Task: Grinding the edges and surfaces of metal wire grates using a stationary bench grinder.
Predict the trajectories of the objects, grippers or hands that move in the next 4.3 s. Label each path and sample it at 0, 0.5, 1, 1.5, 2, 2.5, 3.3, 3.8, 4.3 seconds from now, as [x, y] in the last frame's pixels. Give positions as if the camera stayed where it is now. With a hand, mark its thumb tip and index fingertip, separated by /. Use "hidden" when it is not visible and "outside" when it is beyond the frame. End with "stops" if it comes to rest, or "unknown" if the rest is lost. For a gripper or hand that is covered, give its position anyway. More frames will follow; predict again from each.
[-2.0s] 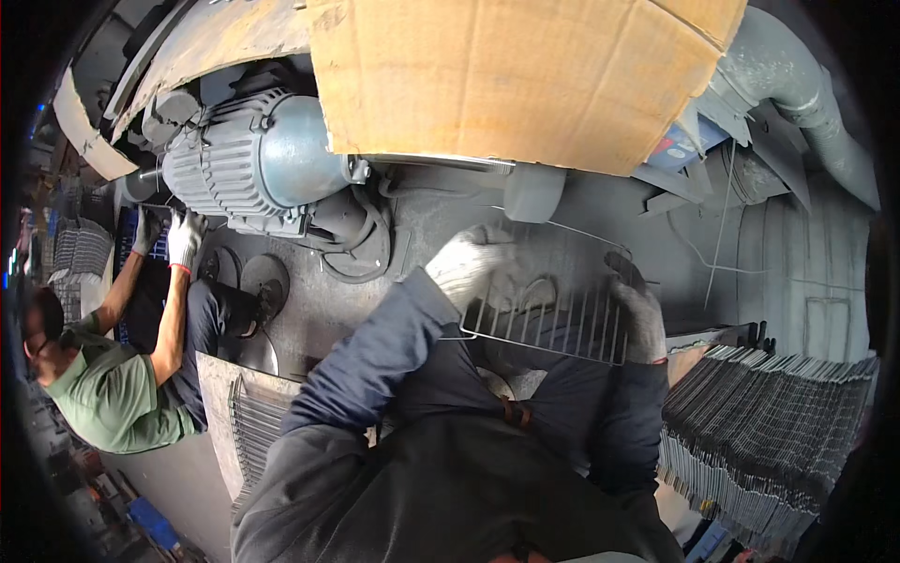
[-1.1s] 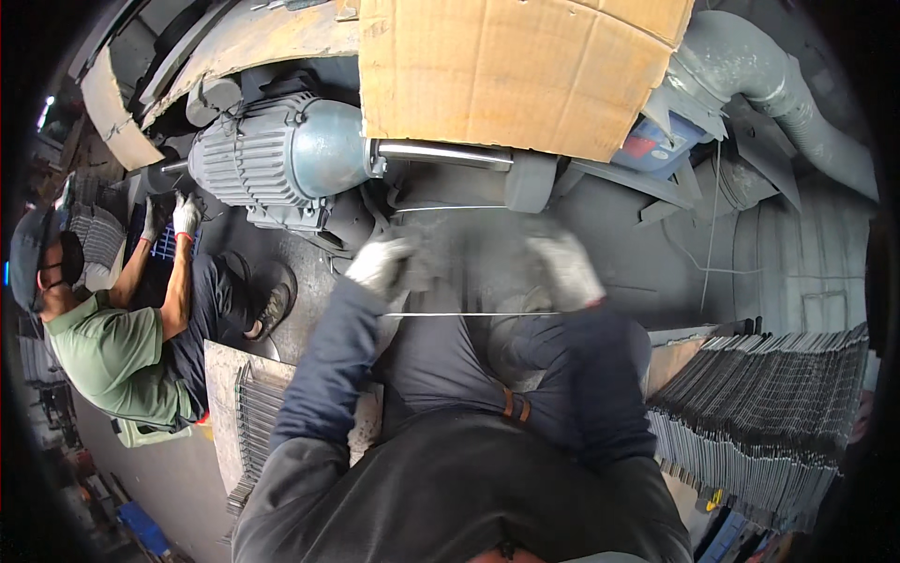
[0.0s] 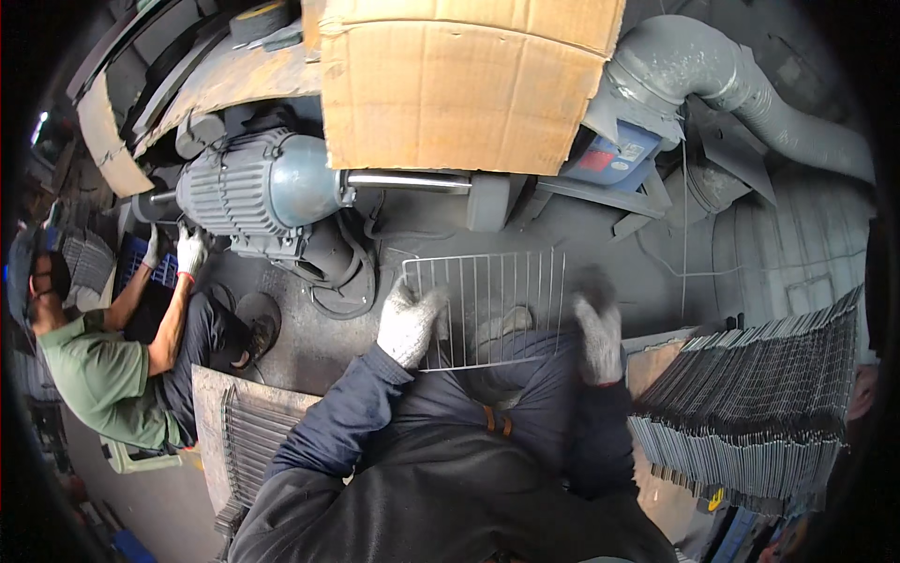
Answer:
metal wire grate: [487, 310] [465, 285] [504, 286] [513, 288] [464, 280] [383, 278] [450, 334] [452, 330] [512, 270]
left hand: [443, 289]/[437, 283] [424, 260]/[418, 259] [461, 259]/[450, 262] [468, 257]/[469, 258] [409, 256]/[417, 251] [327, 264]/[339, 251] [386, 335]/[379, 316] [388, 328]/[378, 321] [466, 257]/[447, 249]
right hand: [575, 303]/[575, 289] [514, 261]/[511, 267] [547, 266]/[543, 260] [570, 276]/[563, 267] [529, 274]/[514, 272] [445, 273]/[430, 261] [515, 340]/[517, 322] [518, 327]/[522, 315] [548, 261]/[552, 251]

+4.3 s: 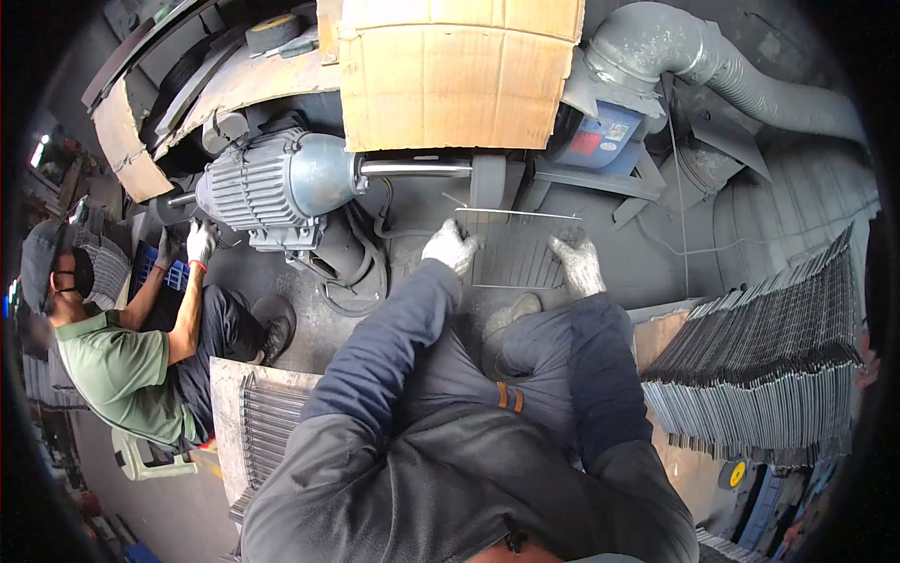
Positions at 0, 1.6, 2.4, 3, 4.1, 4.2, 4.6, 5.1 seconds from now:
metal wire grate: [516, 249] [515, 224] [469, 240] hidden [857, 318] hidden hidden hidden
metal wire grate: hidden hidden hidden hidden hidden hidden [279, 438] [366, 367]
left hand: [472, 240]/[455, 235] [446, 197]/[466, 206] [410, 202]/[423, 210] [453, 258]/[480, 261] [311, 336]/[313, 328] [245, 391]/[246, 385] [231, 416]/[229, 409] [343, 338]/[342, 302]
right hand: [549, 238]/[552, 230] [585, 208]/[575, 212] [539, 250]/[538, 245] unknown

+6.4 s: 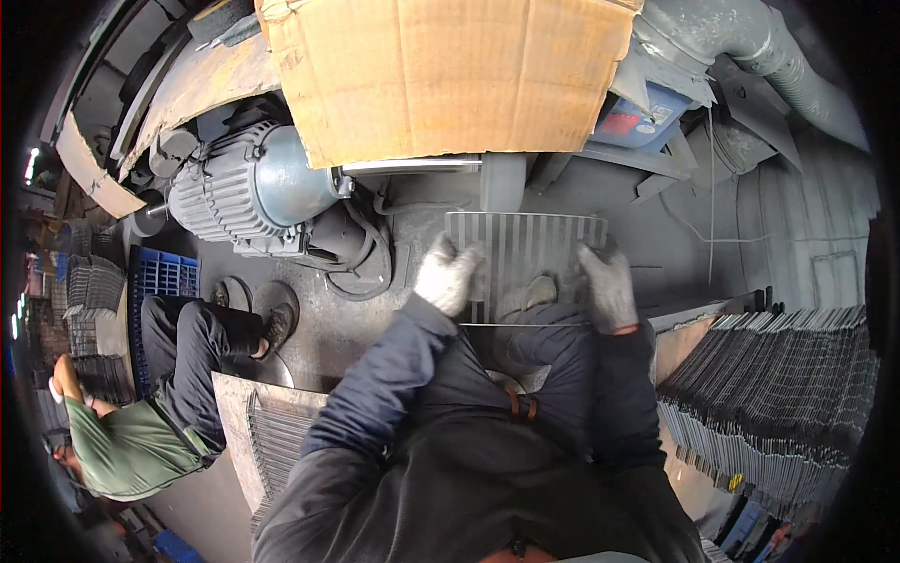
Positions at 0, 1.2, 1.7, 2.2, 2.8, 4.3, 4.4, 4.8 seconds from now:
metal wire grate: [526, 267] [545, 269] [396, 313] [494, 351] [523, 264] [449, 271] [461, 270] [458, 257]
left hand: [477, 247]/[468, 243] [494, 241]/[500, 234] [340, 306]/[335, 286] [435, 352]/[420, 330] [467, 293]/[446, 269] [406, 255]/[405, 251] [422, 242]/[419, 240] [400, 239]/[411, 236]
right hand: [582, 245]/[575, 246] [617, 250]/[608, 230] [470, 306]/[458, 273] [532, 342]/[609, 290] [575, 308]/[562, 287] [496, 257]/[498, 254] [512, 259]/[515, 256] [538, 245]/[522, 241]

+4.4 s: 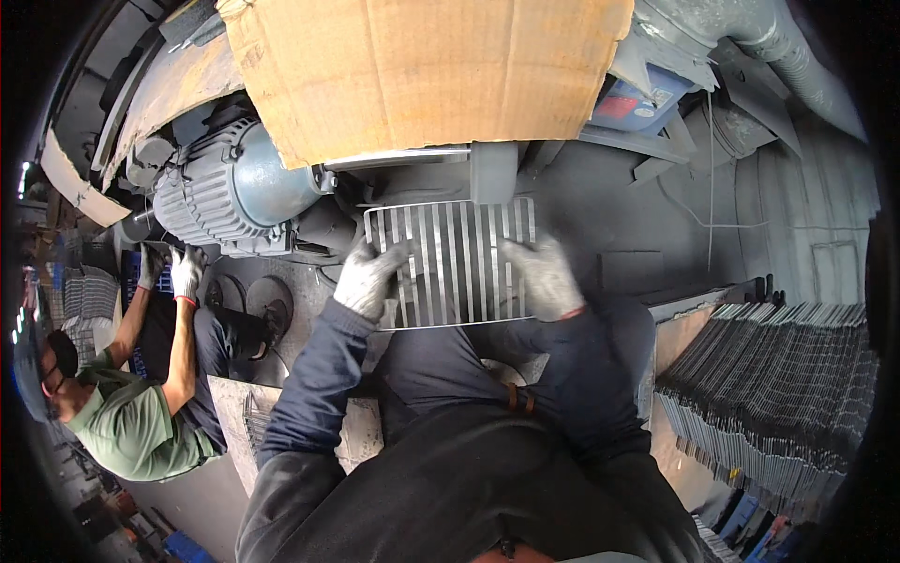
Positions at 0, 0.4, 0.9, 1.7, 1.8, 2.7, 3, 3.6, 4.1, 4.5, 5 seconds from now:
metal wire grate: [451, 263] [447, 251] [520, 259] [757, 243] [745, 300] hidden hidden hidden hidden hidden hidden
metal wire grate: hidden hidden hidden [287, 459] [287, 459] [289, 419] [285, 405] [276, 418] [435, 410] [516, 269] [445, 266]
left hand: [409, 236]/[407, 234] [386, 234]/[398, 230] [457, 247]/[463, 239] [240, 414]/[236, 408] [241, 401]/[240, 394] [242, 390]/[242, 379] [205, 321]/[201, 310] [219, 396]/[210, 377] [465, 342]/[470, 311] [464, 257]/[450, 237] [397, 253]/[395, 254]
right hand: [504, 250]/[508, 246] [531, 235]/[514, 231] [599, 241]/[582, 235] [744, 364]/[766, 317] [774, 363]/[793, 345] unknown

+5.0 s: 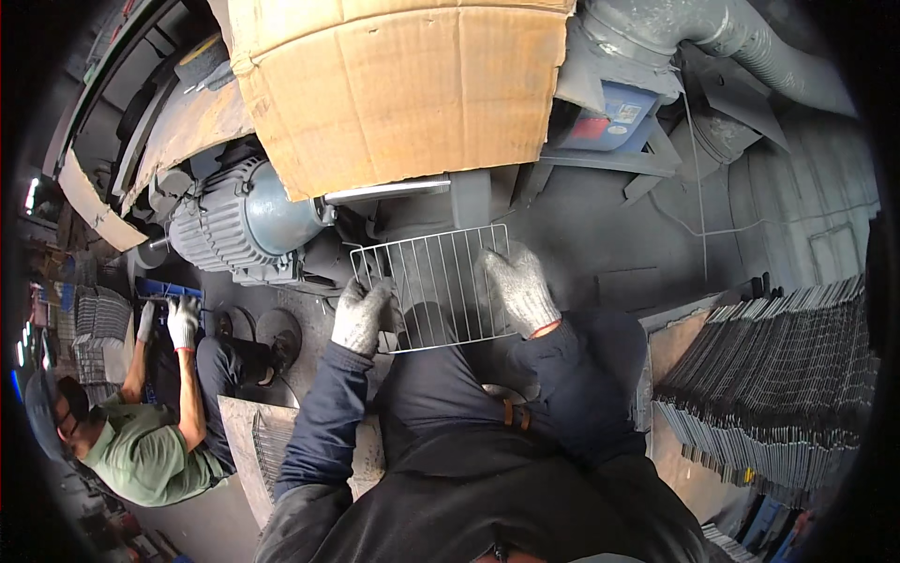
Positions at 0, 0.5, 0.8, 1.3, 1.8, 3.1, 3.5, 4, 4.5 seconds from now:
metal wire grate: [435, 289] [458, 284] [498, 282] [442, 286] [432, 283] [404, 344] [475, 291] [486, 316] [475, 328]
left hand: [392, 279]/[391, 281] [412, 279]/[412, 277] [448, 270]/[445, 267] [397, 268]/[399, 265] [373, 271]/[384, 263] [344, 340]/[347, 322] [420, 277]/[429, 273] [429, 330]/[418, 319] [411, 338]/[396, 327]
right hand: [496, 255]/[493, 266] [515, 255]/[511, 265] [549, 253]/[540, 262] [522, 258]/[510, 257] [501, 269]/[492, 267] [467, 293]/[458, 288] [541, 245]/[527, 246] [561, 305]/[565, 280] [545, 331]/[558, 300]

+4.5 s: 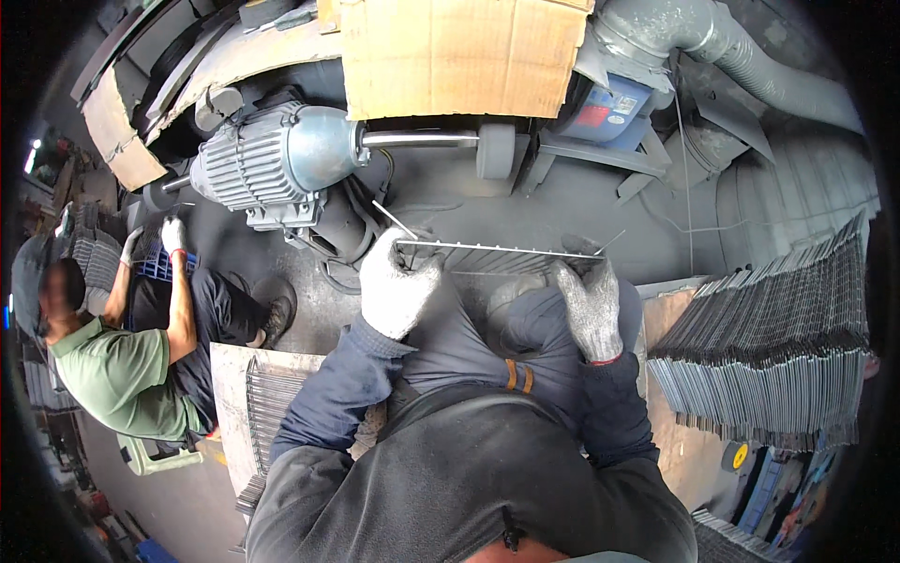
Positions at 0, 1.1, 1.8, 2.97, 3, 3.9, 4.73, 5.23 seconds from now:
metal wire grate: [495, 259] [467, 248] [511, 226] [525, 216] [521, 214] [526, 233] [468, 240] [502, 238]
left hand: [438, 260]/[426, 247] [420, 252]/[414, 238] [471, 220]/[466, 206] [473, 244]/[426, 217] [471, 244]/[442, 223] [487, 218]/[482, 213] [431, 225]/[426, 229] [464, 224]/[460, 226]
right hand: [558, 266]/[569, 241] [517, 232]/[523, 222] [556, 207]/[559, 199] [571, 246]/[573, 228] [567, 247]/[566, 231] [570, 217]/[563, 224] [513, 226]/[517, 222] [548, 221]/[545, 230]

